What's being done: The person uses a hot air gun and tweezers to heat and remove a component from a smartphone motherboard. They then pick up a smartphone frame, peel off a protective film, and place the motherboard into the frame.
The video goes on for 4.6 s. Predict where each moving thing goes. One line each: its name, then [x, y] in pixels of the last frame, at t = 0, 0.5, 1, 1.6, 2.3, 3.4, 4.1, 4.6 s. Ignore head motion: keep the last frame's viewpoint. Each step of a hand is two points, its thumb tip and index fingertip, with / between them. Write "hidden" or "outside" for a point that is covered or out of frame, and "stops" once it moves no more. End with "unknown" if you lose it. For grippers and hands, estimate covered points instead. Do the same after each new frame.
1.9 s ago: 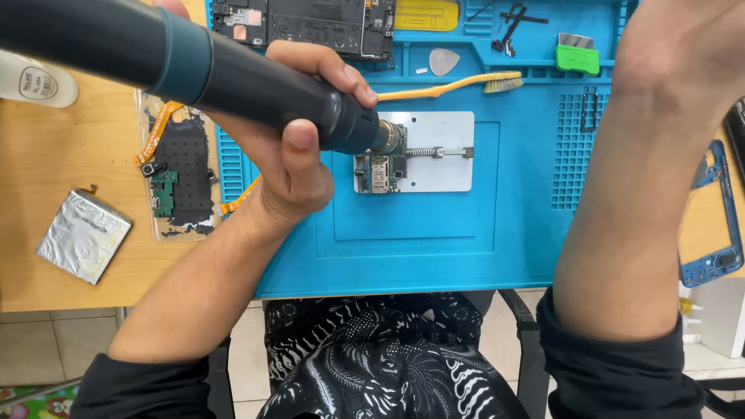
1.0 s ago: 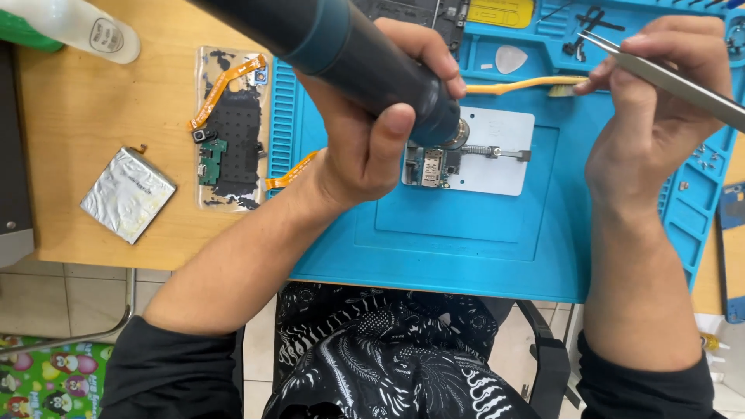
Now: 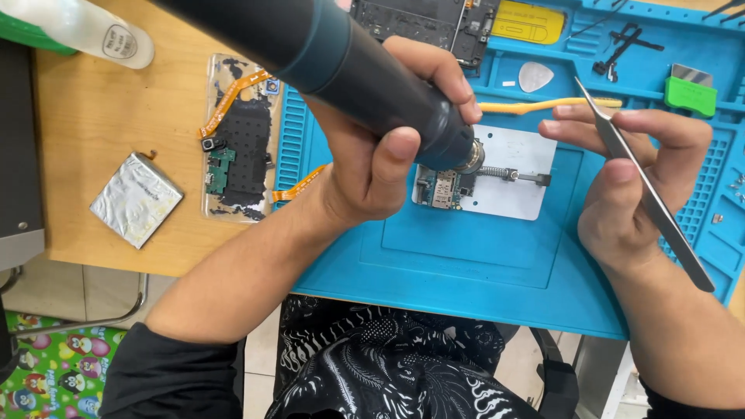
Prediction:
black and teal hot air gun: [326, 52] [321, 51] [317, 51] [325, 62] [335, 64] [353, 78] [368, 90] [362, 91]
metal tweezers: [644, 186] [639, 190] [650, 205] [649, 201] [610, 196] [634, 193] [627, 207] [624, 209]
left hand: [411, 131]/[408, 60] [412, 132]/[394, 58] [409, 130]/[334, 11] [413, 136]/[318, 2] [417, 135]/[328, 6] [425, 154]/[376, 31] [426, 168]/[357, 15] [424, 166]/[351, 14]
right hand: [618, 160]/[621, 120] [597, 175]/[551, 159] [584, 184]/[535, 163] [586, 180]/[537, 161] [534, 160]/[534, 146] [532, 176]/[529, 179] [518, 184]/[516, 187] [517, 185]/[513, 188]

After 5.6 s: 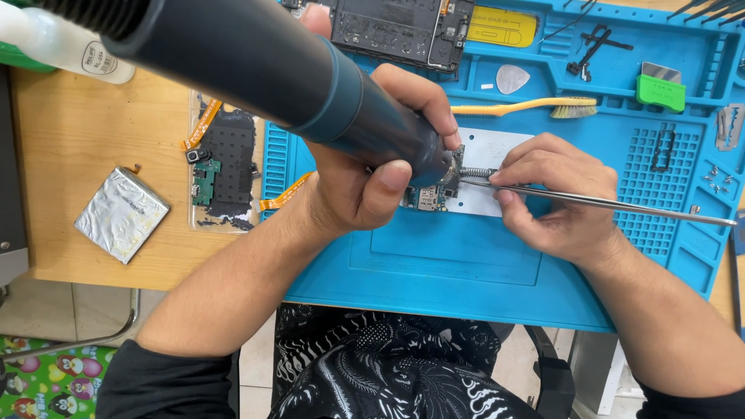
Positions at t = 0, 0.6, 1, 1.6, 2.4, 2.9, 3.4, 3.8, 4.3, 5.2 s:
black and teal hot air gun: [333, 97] [338, 101] [343, 112] [348, 116] [341, 91] [349, 117] [360, 116] [349, 107] [350, 106] [371, 116]
left hand: [402, 168]/[320, 20] [405, 170]/[328, 24] [407, 181]/[334, 33] [411, 180]/[338, 30] [405, 165]/[328, 18] [412, 178]/[332, 30] [416, 184]/[349, 32] [407, 174]/[335, 26] [410, 170]/[334, 21] [420, 179]/[358, 31]

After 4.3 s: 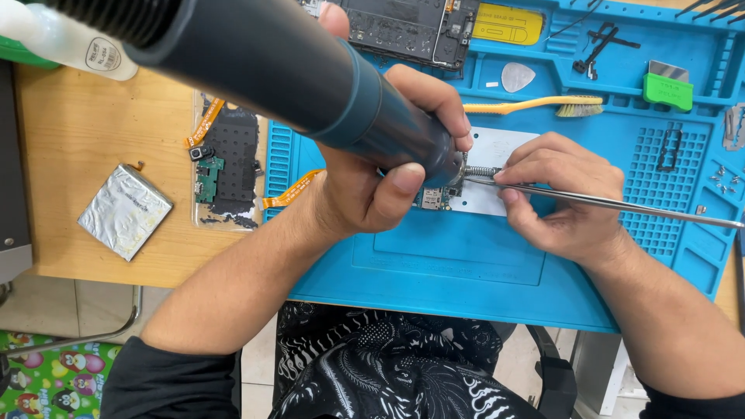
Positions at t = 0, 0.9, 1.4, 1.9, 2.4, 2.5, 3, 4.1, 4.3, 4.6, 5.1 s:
black and teal hot air gun: [354, 105] [375, 115] [359, 109] [377, 122] [376, 120] [367, 116] [379, 119] [366, 110] [377, 120] [371, 122] [369, 121]
left hand: [414, 170]/[339, 19] [425, 179]/[363, 30] [419, 173]/[346, 23] [427, 188]/[367, 35] [429, 182]/[362, 34] [425, 176]/[344, 26] [427, 185]/[359, 30] [421, 178]/[357, 24] [428, 187]/[366, 33] stops

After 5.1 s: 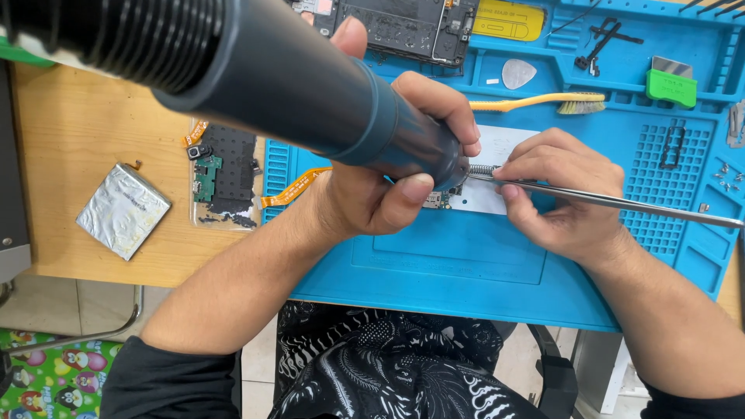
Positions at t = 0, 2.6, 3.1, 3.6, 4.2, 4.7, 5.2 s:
black and teal hot air gun: [368, 120] [331, 124] [327, 103] [317, 91] [320, 91] [315, 86] [322, 84]
metal tweezers: [608, 201] [580, 232] [580, 232] [579, 218] [606, 152] [639, 178] [537, 196]
left hand: [427, 182]/[360, 29] [403, 201]/[352, 51] [400, 172]/[321, 21] [399, 165]/[310, 14] [400, 161]/[314, 12] [398, 155]/[303, 9] [401, 155]/[307, 8]

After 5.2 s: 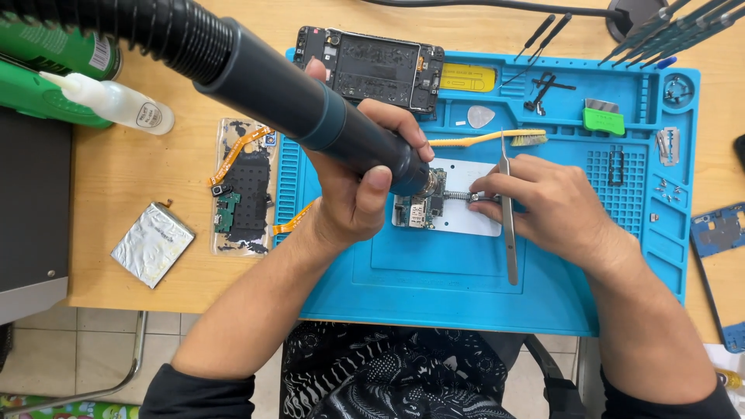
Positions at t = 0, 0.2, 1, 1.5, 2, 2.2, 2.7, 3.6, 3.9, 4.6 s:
black and teal hot air gun: [326, 120] [325, 118] [320, 107] [317, 94] [320, 99] [321, 101] [324, 102] [326, 104] [328, 105] [338, 104]
metal tweezers: [508, 209] [506, 209] [554, 206] [560, 193] [536, 190] [533, 192] [530, 196] [528, 200] [540, 195] [580, 174]
left hand: [385, 167]/[315, 71] [384, 167]/[315, 70] [384, 157]/[306, 62] [379, 146]/[350, 99] [381, 147]/[356, 103] [381, 149]/[359, 105] [382, 152]/[356, 107] [384, 153]/[379, 110] [385, 156]/[374, 109] [392, 155]/[392, 116]
right hand: [471, 206]/[478, 191] [472, 205]/[474, 192] [522, 180]/[503, 150] [492, 176]/[480, 167] [467, 191]/[469, 181] [464, 192]/[466, 183] [463, 193]/[465, 183] [462, 197]/[460, 186] [473, 187]/[473, 181] [514, 159]/[512, 152]

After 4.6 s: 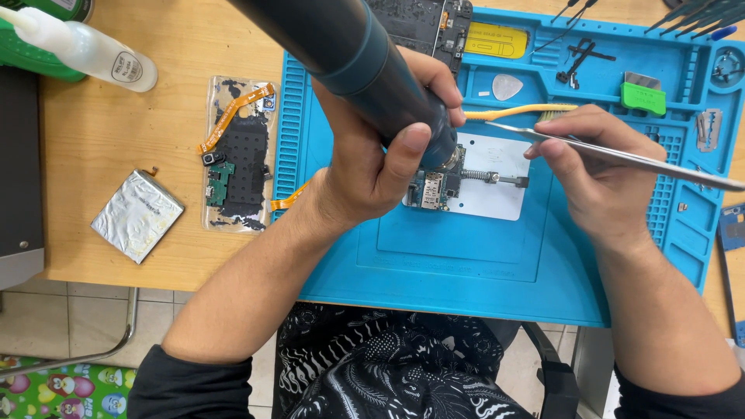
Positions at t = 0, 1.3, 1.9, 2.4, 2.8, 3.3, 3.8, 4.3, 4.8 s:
black and teal hot air gun: [359, 61] [380, 88] [381, 87] [374, 82] [379, 92] [392, 100] [385, 87] [379, 88] [375, 84]
metal tweezers: [623, 157] [626, 134] [628, 133] [626, 146] stops
left hand: [424, 127]/[422, 79] [435, 146]/[443, 93] [437, 146]/[446, 98] [431, 140]/[437, 96] [438, 141]/[453, 97] [445, 152]/[459, 110] [439, 147]/[455, 110] [436, 142]/[447, 104] [435, 138]/[448, 101]
right hand: [546, 137]/[543, 129] [558, 147]/[535, 153] [549, 151]/[528, 157] stops

